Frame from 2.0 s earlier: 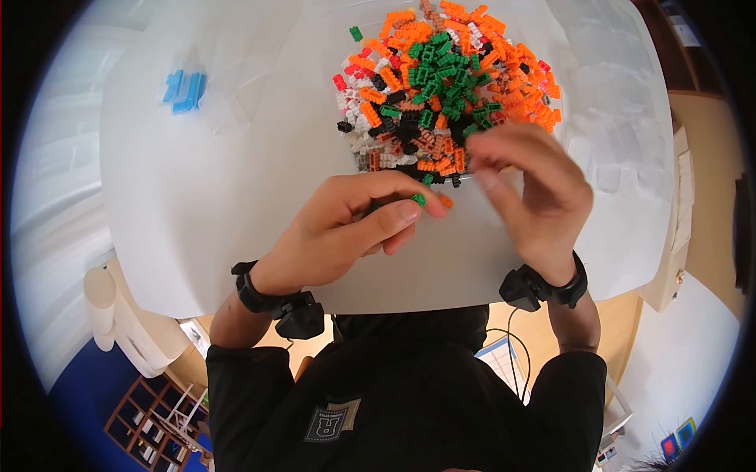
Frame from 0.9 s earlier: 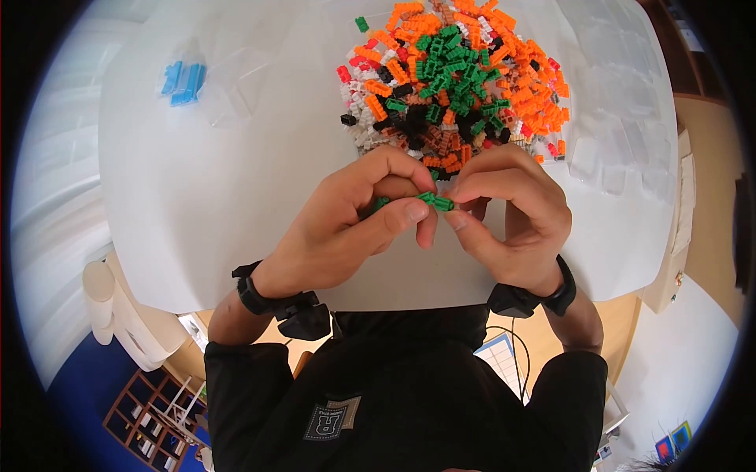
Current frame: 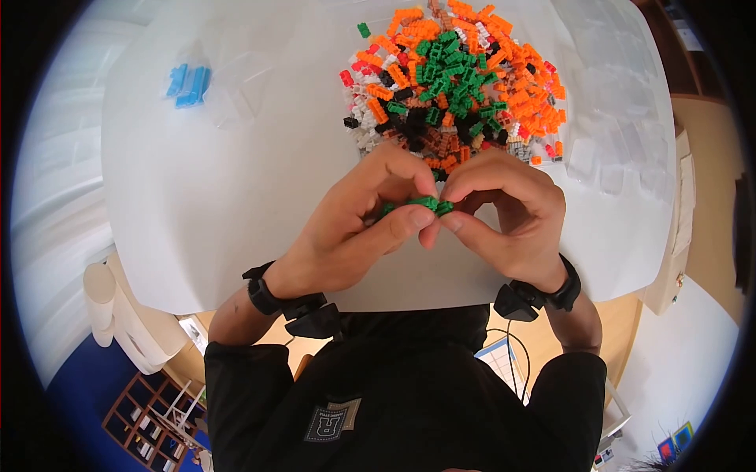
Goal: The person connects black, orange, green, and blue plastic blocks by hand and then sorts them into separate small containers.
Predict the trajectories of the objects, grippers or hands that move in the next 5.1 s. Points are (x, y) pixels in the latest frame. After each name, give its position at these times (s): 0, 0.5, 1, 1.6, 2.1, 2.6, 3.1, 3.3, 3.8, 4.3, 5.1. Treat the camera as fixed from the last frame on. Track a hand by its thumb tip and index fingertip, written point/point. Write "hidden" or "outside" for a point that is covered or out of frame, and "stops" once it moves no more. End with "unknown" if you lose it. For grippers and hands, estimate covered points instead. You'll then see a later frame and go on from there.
long green plastic block: (386, 210) (383, 215) (385, 217) (386, 217) (384, 214) (385, 214) (385, 214) (386, 214) (385, 217) (384, 219) (383, 228)
left hand: (420, 213)/(426, 193) (424, 217)/(426, 193) (423, 231)/(429, 206) (424, 234)/(433, 206) (425, 232)/(431, 208) (425, 226)/(431, 205) (426, 226)/(426, 202) (428, 229)/(427, 205) (429, 227)/(425, 201) (429, 214)/(425, 213) (428, 222)/(422, 243)
right hand: (450, 216)/(451, 193) (449, 221)/(450, 198) (451, 223)/(460, 202) (454, 222)/(460, 206) (455, 219)/(458, 201) (454, 220)/(462, 202) (452, 218)/(460, 201) (453, 218)/(461, 203) (451, 217)/(458, 199) (450, 210)/(457, 185) (447, 218)/(450, 197)

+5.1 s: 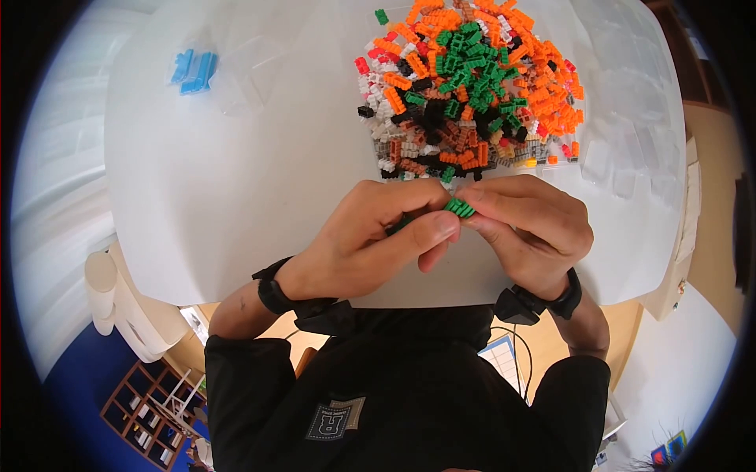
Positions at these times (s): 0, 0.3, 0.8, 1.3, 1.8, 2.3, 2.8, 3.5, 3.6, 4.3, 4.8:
green plastic block: (458, 208) (455, 205) (454, 207) (455, 207) (455, 209) (455, 210) (460, 224) (456, 209) (457, 204) (450, 203) (442, 199)
long green plastic block: (399, 224) hidden hidden hidden hidden hidden hidden hidden hidden hidden (388, 209)
left hand: (447, 219)/(439, 241) (445, 216)/(438, 211) (446, 223)/(454, 190) (442, 216)/(461, 187) (429, 214)/(450, 189) (439, 217)/(449, 192) (435, 230)/(456, 198) (450, 229)/(453, 198) (446, 220)/(450, 197) (443, 220)/(446, 202) (440, 217)/(441, 196)
right hand: (465, 216)/(471, 194) (466, 218)/(473, 187) (473, 211)/(477, 192) (469, 214)/(478, 192) (468, 213)/(480, 195) (471, 214)/(479, 196) (477, 228)/(467, 167) (469, 226)/(467, 169) (468, 218)/(469, 174) (467, 204)/(465, 186) (462, 202)/(462, 191)

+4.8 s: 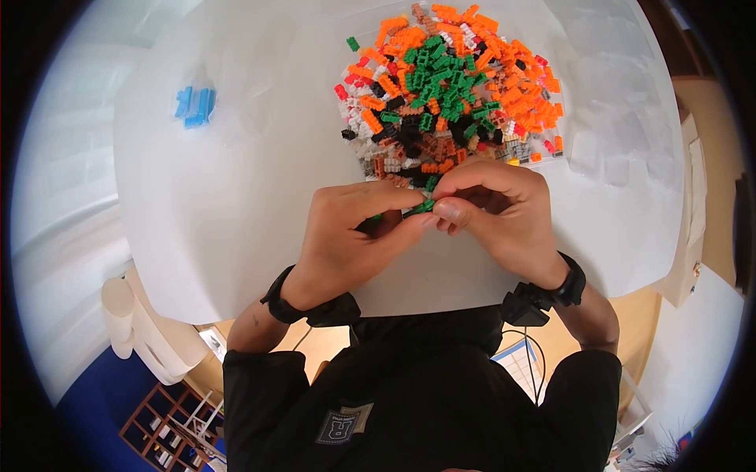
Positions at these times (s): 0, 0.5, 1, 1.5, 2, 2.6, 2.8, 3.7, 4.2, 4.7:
green plastic block: (422, 208) (404, 174) (408, 178) (427, 198) (427, 204) (429, 204) (433, 206) (430, 208) (429, 204) (435, 216)
long green plastic block: (373, 221) (347, 195) (361, 195) (372, 220) hidden hidden hidden hidden (372, 216) (375, 222)
left hand: (423, 224)/(421, 204) (401, 185)/(393, 170) (406, 189)/(416, 179) (420, 210)/(428, 188) (417, 216)/(422, 190) (419, 213)/(424, 188) (422, 217)/(425, 193) (422, 221)/(427, 195) (419, 216)/(426, 207) (422, 229)/(420, 233)
right hand: (440, 208)/(439, 197) (466, 172)/(459, 169) (471, 184)/(470, 164) (446, 208)/(449, 188) (441, 213)/(446, 194) (445, 207)/(442, 189) (444, 208)/(444, 190) (446, 213)/(440, 195) (443, 213)/(434, 192) (440, 221)/(430, 199)

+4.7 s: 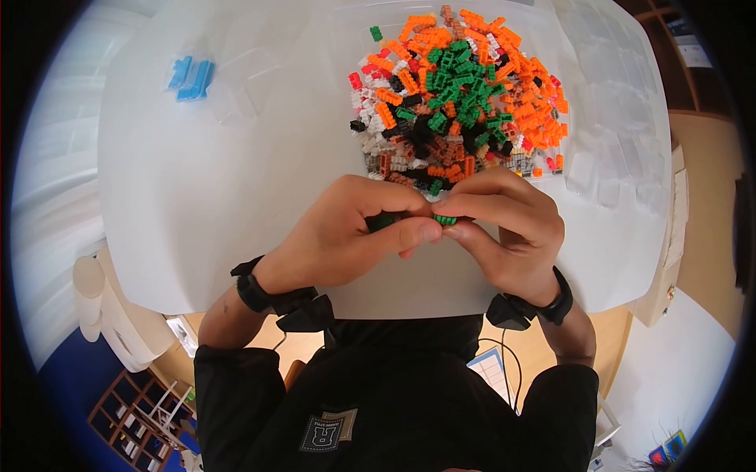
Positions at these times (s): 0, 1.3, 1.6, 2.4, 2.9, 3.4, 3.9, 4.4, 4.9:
long green plastic block: (380, 221) (382, 214) (382, 215) (375, 209) (374, 209) (372, 208) (376, 200) stops
left hand: (430, 232)/(425, 236) (433, 230)/(425, 213) (435, 236)/(433, 221) (424, 234)/(429, 209) (427, 238)/(426, 210) (423, 234)/(423, 209) (425, 226)/(427, 204) (422, 219)/(426, 198) (423, 219)/(422, 194)
right hand: (447, 225)/(444, 202) (450, 227)/(445, 205) (454, 225)/(447, 209) (454, 222)/(452, 200) (454, 226)/(452, 202) (456, 217)/(449, 198) (459, 214)/(450, 193) stops

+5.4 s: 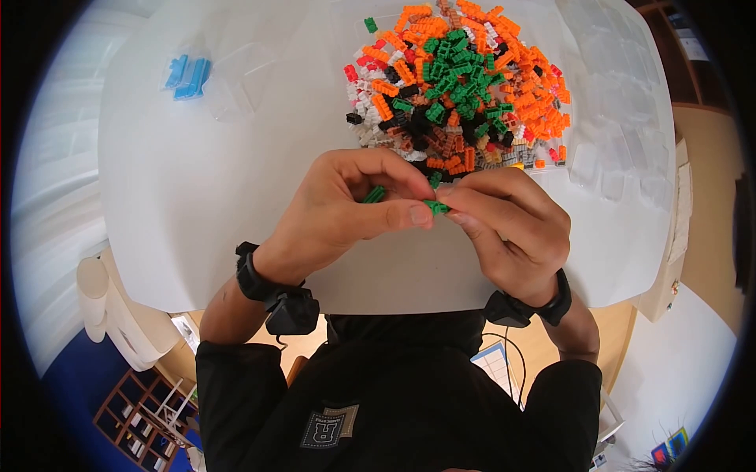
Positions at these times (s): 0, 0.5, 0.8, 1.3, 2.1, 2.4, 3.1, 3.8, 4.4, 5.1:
green plastic block: (436, 208) (434, 208) (433, 207) (431, 203) (430, 201) (430, 205) (435, 227) (426, 193) (401, 215) (432, 211)
long green plastic block: (374, 195) (373, 195) (374, 194) (370, 190) (369, 187) (372, 191) (378, 204) (376, 222) (374, 238) hidden
left hand: (420, 217)/(416, 196) (422, 218)/(415, 197) (420, 216)/(414, 196) (418, 211)/(415, 195) (420, 207)/(411, 190) (421, 211)/(409, 195) (427, 227)/(422, 210) (419, 188)/(427, 191) (412, 215)/(455, 191) (426, 227)/(437, 228)
right hand: (457, 207)/(449, 190) (458, 206)/(448, 190) (460, 206)/(449, 188) (465, 220)/(452, 190) (456, 207)/(449, 195) (459, 209)/(447, 194) (446, 226)/(448, 212) (491, 171)/(505, 128) (471, 198)/(470, 174) (481, 197)/(483, 170)

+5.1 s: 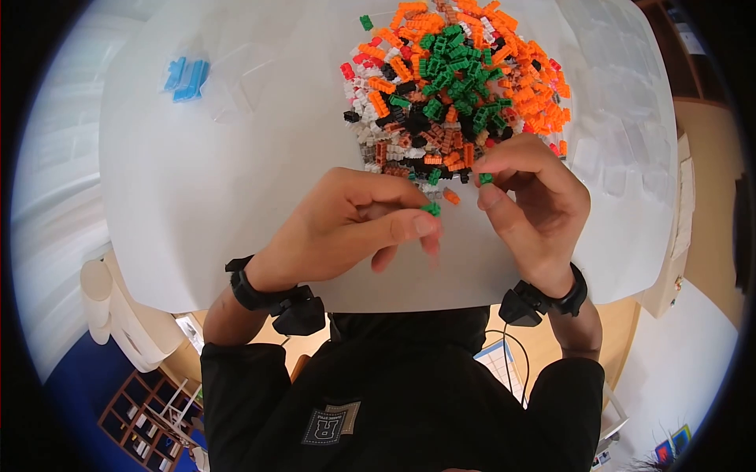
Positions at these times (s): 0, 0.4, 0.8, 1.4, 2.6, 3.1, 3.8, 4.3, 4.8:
green plastic block: (432, 209) (442, 225) (435, 211) (434, 210) (436, 207) stops
small green plastic block: (486, 178) (465, 201) (462, 207) (454, 217) (446, 208) (444, 209) (470, 166) (441, 205) (445, 203)
left hand: (426, 225)/(438, 226) (431, 239)/(444, 209) (417, 225)/(429, 192) (428, 219)/(435, 199) (425, 215)/(428, 195) (417, 221)/(420, 198) (418, 220)/(426, 198) (417, 218)/(424, 196) (417, 214)/(429, 191)
right hand: (481, 194)/(483, 166) (469, 207)/(465, 189) (462, 216)/(463, 194) (451, 223)/(457, 202) (452, 210)/(451, 193) (449, 214)/(451, 194) (478, 180)/(476, 148) (446, 209)/(446, 191) (450, 209)/(454, 192)

